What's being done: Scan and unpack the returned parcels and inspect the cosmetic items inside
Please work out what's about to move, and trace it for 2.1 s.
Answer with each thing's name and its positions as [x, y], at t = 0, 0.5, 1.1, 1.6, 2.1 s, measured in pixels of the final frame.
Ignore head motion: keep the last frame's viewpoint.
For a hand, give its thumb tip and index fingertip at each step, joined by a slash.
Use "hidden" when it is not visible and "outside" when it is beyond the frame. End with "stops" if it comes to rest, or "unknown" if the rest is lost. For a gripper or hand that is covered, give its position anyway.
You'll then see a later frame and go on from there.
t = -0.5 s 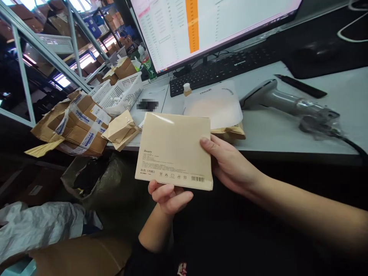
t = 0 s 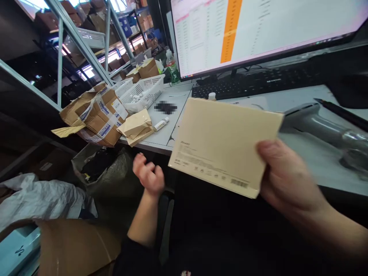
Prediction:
cream Sbeauty flat box: [224, 146] [124, 51] [123, 134] [127, 142] [59, 149]
stack of beige flat packets: [137, 127] [137, 127] [133, 149] [133, 164] [41, 193]
left hand: [156, 163]/[152, 162] [125, 126]/[125, 126] [125, 142]/[125, 140] [123, 163]/[121, 155] [42, 188]/[34, 189]
right hand: [255, 135]/[243, 124] [141, 117]/[131, 104] [131, 147]/[124, 146] unknown

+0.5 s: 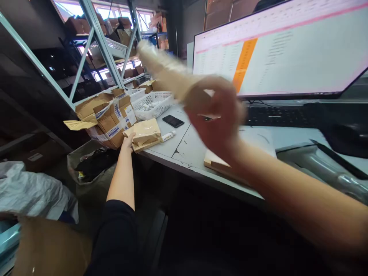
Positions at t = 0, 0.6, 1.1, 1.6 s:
cream Sbeauty flat box: [164, 71] [135, 139] [136, 147] [72, 142]
stack of beige flat packets: [145, 134] [139, 155] [136, 169] [41, 183]
left hand: [134, 130]/[134, 131] [132, 147]/[132, 145] [128, 167]/[125, 158] [44, 178]/[33, 178]
right hand: [163, 128]/[156, 115] [141, 152]/[133, 150] unknown

